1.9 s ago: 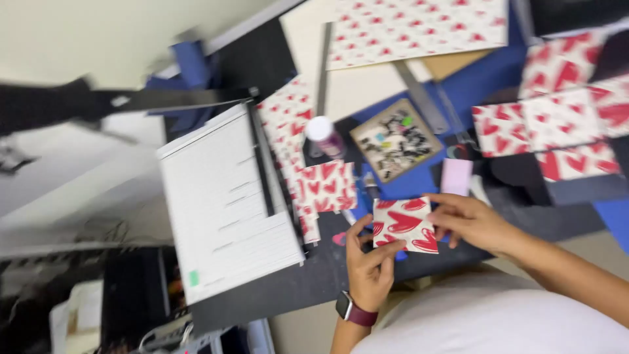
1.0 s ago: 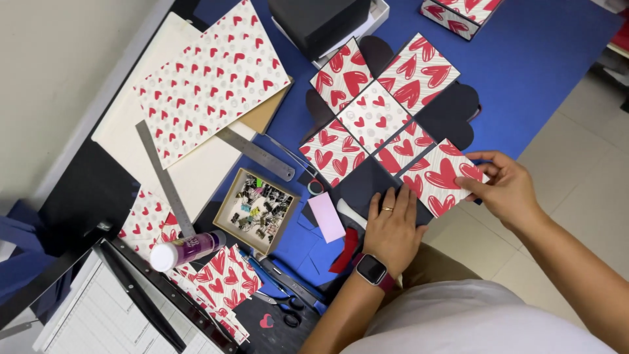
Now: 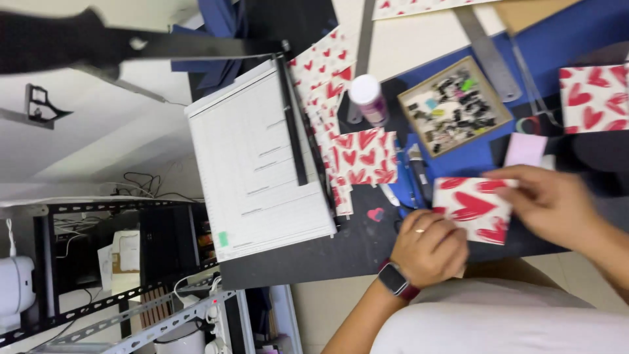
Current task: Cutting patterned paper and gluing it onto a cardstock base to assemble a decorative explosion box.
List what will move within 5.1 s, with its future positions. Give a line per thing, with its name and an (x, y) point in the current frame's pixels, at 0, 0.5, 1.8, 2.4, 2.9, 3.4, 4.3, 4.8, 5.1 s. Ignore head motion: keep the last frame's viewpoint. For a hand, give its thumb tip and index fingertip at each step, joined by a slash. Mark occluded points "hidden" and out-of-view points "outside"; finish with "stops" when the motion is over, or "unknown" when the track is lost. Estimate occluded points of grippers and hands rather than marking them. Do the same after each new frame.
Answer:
square paper with large red hearts: (473, 209) (370, 228) stops
paper piece with red hearts on a lined background: (364, 157) (347, 158) (382, 165) stops
long heart-patterned paper offcut strips: (340, 187) (340, 187) (328, 185) (318, 171) (320, 162) (318, 171) (310, 199) (270, 220) (203, 194)
left hand: (464, 239)/(462, 233) (310, 250)/(310, 248) (308, 252)/(310, 250) (311, 251)/(312, 248) (337, 239)/(333, 224) (357, 217)/(346, 194) (326, 215)/(334, 207) (361, 235)/(355, 197) (315, 239)/(324, 225)
right hand: (501, 190)/(488, 177) (364, 181)/(352, 131) (361, 218)/(350, 189) (364, 209)/(345, 186) (356, 192)/(339, 186) (355, 206)/(350, 191) (338, 190)/(336, 175) (348, 122)/(339, 119) (323, 79)/(352, 36)

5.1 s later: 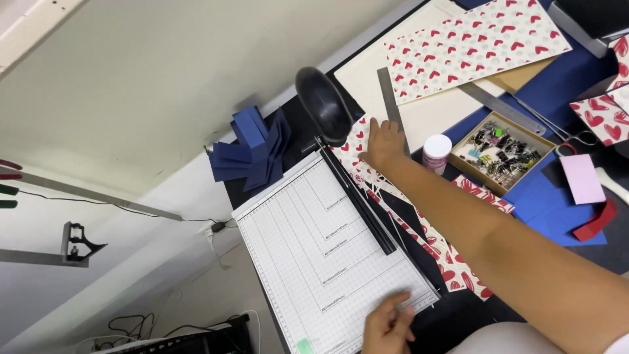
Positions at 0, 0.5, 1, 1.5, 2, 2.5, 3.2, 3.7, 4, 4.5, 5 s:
white paper rectangle with small hearts: (356, 146) (351, 139) (391, 176) (414, 245) (415, 296) (394, 288) (367, 303) (369, 303) (368, 304) (369, 299) (367, 294)
short white paper strip with small hearts: hidden hidden hidden hidden hidden hidden hidden hidden hidden (357, 131) (390, 151)
left hand: (411, 307)/(411, 290) (370, 298)/(375, 288) (352, 258)/(351, 243) (380, 268)/(379, 252) (373, 277)/(378, 259) (369, 276)/(355, 254) (338, 302)/(325, 285) (339, 300)/(326, 283) (338, 300)/(326, 283) (338, 297)/(326, 281) (337, 295)/(325, 277)
right hand: (356, 156)/(374, 120) (368, 128)/(371, 122) (422, 172)/(416, 148) (443, 242)/(440, 208) (449, 233)/(443, 228) (411, 278)/(417, 283) (364, 169)/(373, 147) (385, 162)/(375, 148) (374, 170)/(344, 152) (352, 133)/(353, 132) (386, 122)/(387, 124)

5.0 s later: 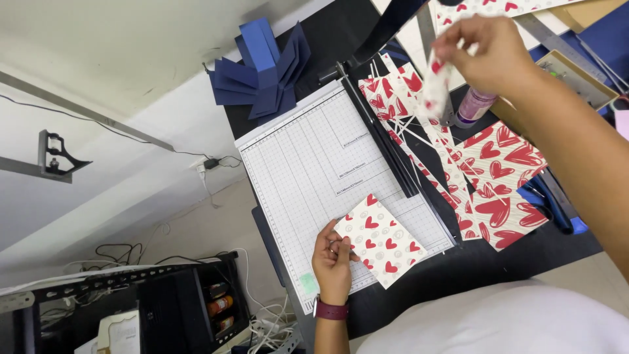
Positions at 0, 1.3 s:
white paper rectangle with small hearts: (379, 240) (354, 235)
short white paper strip with small hearts: (434, 87) (456, 221)
left hand: (346, 239)/(335, 221) (327, 229)/(318, 216)
right hand: (438, 49)/(438, 51) (448, 194)/(446, 183)

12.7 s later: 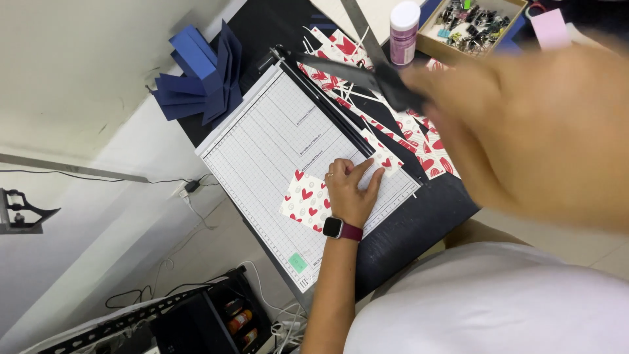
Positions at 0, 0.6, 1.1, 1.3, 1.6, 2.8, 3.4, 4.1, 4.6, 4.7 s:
short white paper strip with small hearts: (381, 157) (379, 161) (379, 158) (381, 160) (391, 170) outside outside outside outside outside
paper cutter blade arm with black handle: (408, 93) (439, 199) (440, 197) (452, 176) (403, 143) (278, 59) stops
left hand: (382, 170)/(373, 160) (384, 173)/(373, 162) (386, 174)/(375, 163) (389, 175)/(376, 160) (415, 197)/(384, 159) outside outside outside stops
right hand: (465, 150)/(422, 100) (439, 215)/(434, 183) (445, 217)/(438, 182) (458, 195)/(425, 146) unknown

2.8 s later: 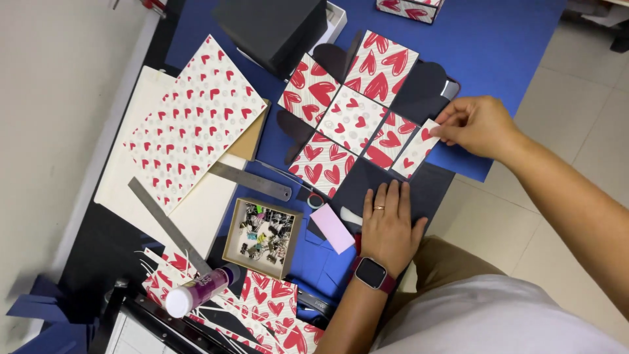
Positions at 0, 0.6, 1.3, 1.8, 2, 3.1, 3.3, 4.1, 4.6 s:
short white paper strip with small hearts: (417, 148) (416, 149) (414, 150) (414, 149) (415, 148) (415, 150) (414, 149) (352, 270) outside
left hand: (425, 218)/(406, 185) (432, 212)/(404, 174) (431, 211)/(403, 175) (431, 211)/(404, 174) (431, 211)/(403, 173) (431, 211)/(403, 173) (431, 210)/(403, 173) (340, 272)/(339, 259) outside
right hand: (431, 135)/(439, 129) (428, 131)/(432, 126) (430, 129)/(431, 129) (429, 124)/(434, 127) (428, 124)/(433, 125) (423, 122)/(436, 125) (423, 123)/(435, 126) (361, 241)/(352, 229) outside/(268, 345)

